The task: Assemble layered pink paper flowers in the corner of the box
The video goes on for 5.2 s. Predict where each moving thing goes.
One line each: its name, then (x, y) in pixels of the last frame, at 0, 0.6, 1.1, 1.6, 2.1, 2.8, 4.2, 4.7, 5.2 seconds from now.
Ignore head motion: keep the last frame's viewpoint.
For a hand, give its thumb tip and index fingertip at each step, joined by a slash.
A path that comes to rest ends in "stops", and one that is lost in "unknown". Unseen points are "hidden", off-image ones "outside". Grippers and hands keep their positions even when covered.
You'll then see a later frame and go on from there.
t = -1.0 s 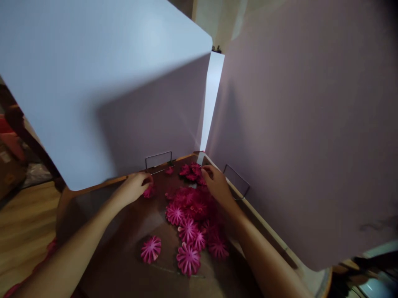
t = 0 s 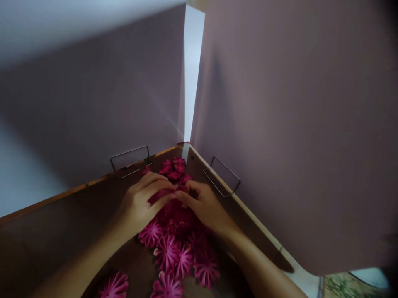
pink paper flower stack: (174, 195) (176, 194) (172, 192) (173, 193) (175, 198) (183, 193) (177, 195) (176, 192) (180, 191)
pink paper flower layer: hidden hidden hidden hidden (157, 176) (166, 186) hidden hidden hidden
pink paper flower layer: hidden hidden hidden hidden hidden hidden hidden (167, 184) (154, 172)
left hand: (172, 193)/(174, 187) (175, 196)/(177, 190) (171, 189)/(174, 190) (168, 190)/(171, 192) (155, 172)/(156, 176) (164, 185)/(162, 186) (175, 194)/(177, 191) (167, 186)/(167, 181) (150, 172)/(151, 170)
right hand: (176, 193)/(183, 202) (175, 197)/(174, 200) (173, 197)/(175, 205) (176, 198)/(182, 207) (187, 202)/(180, 200) (189, 191)/(180, 182) (177, 195)/(181, 201) (178, 193)/(180, 199) (188, 191)/(184, 184)

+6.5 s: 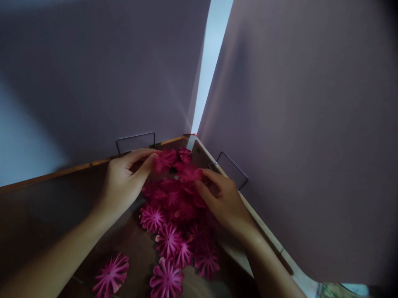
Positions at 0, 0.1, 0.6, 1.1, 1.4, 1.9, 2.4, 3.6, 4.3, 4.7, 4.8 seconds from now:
small layered pink paper flower: (192, 171) (192, 171) (192, 171) (192, 171) (192, 171) (192, 171) (191, 171) (187, 178) (185, 180) stops
left hand: (158, 157)/(161, 154) (159, 158)/(164, 155) (177, 186)/(182, 178) (173, 199)/(180, 189) (171, 192)/(178, 189) (165, 181)/(173, 182) (172, 189)/(173, 187) (181, 185)/(184, 172) (181, 186)/(185, 176) (179, 183)/(183, 173) (178, 181)/(182, 172)
right hand: (197, 180)/(192, 178) (200, 178)/(191, 171) (178, 212)/(178, 183) (174, 228)/(171, 194) (183, 207)/(174, 193) (182, 212)/(175, 191) (199, 177)/(191, 170) (188, 183)/(187, 170) (187, 183)/(187, 170) (188, 181)/(187, 173) (188, 181)/(184, 175)

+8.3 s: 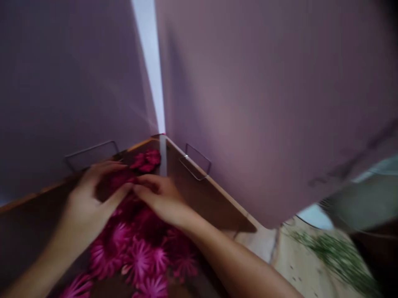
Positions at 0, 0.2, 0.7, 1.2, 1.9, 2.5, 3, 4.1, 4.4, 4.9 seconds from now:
right hand: (129, 186)/(122, 185) (131, 187)/(124, 185) (129, 187)/(125, 186) (129, 184)/(135, 192) (132, 185)/(127, 181) (138, 184)/(136, 182) (129, 194)/(124, 179) (129, 186)/(127, 186) (124, 194)/(126, 190) (129, 188)/(128, 191)

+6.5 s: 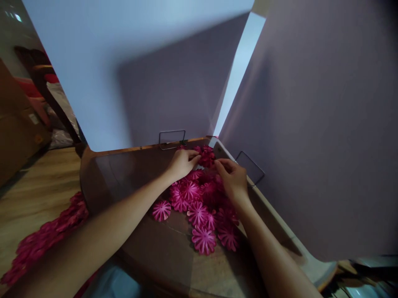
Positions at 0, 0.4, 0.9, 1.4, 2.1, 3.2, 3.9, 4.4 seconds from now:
small layered pink paper flower: (208, 161) (207, 159) (228, 156) (219, 159) (206, 164) (212, 160) stops
left hand: (200, 156)/(202, 159) (198, 154)/(200, 159) (184, 145)/(188, 149) (191, 148)/(192, 151) (206, 155)/(211, 150) (213, 163)/(212, 158) (212, 162)/(210, 159) (211, 161)/(208, 159)
right hand: (217, 160)/(214, 162) (217, 160)/(215, 162) (233, 157)/(230, 158) (213, 168)/(207, 164) (211, 167)/(206, 164) (215, 162)/(212, 160) (213, 163)/(210, 159) (213, 164)/(209, 162)

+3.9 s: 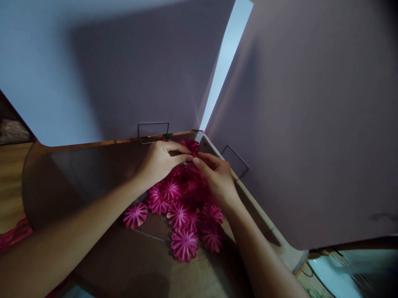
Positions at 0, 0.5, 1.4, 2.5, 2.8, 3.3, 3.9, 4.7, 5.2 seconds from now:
small layered pink paper flower: (193, 155) (192, 154) (189, 157) (194, 158) (192, 158) (193, 158) (194, 160) (210, 152) (197, 158)
left hand: (194, 156)/(193, 154) (193, 156)/(191, 153) (191, 154)/(190, 156) (192, 159)/(191, 160) (192, 160)/(191, 158) (193, 160)/(192, 162) (193, 156)/(191, 159) (188, 150)/(186, 157) (196, 165)/(195, 161)
right hand: (195, 158)/(193, 153) (195, 159)/(191, 156) (193, 162)/(189, 158) (191, 163)/(193, 154) (192, 163)/(193, 155) (190, 164)/(193, 154) (200, 157)/(197, 156) (219, 151)/(215, 153) (203, 153)/(204, 160)

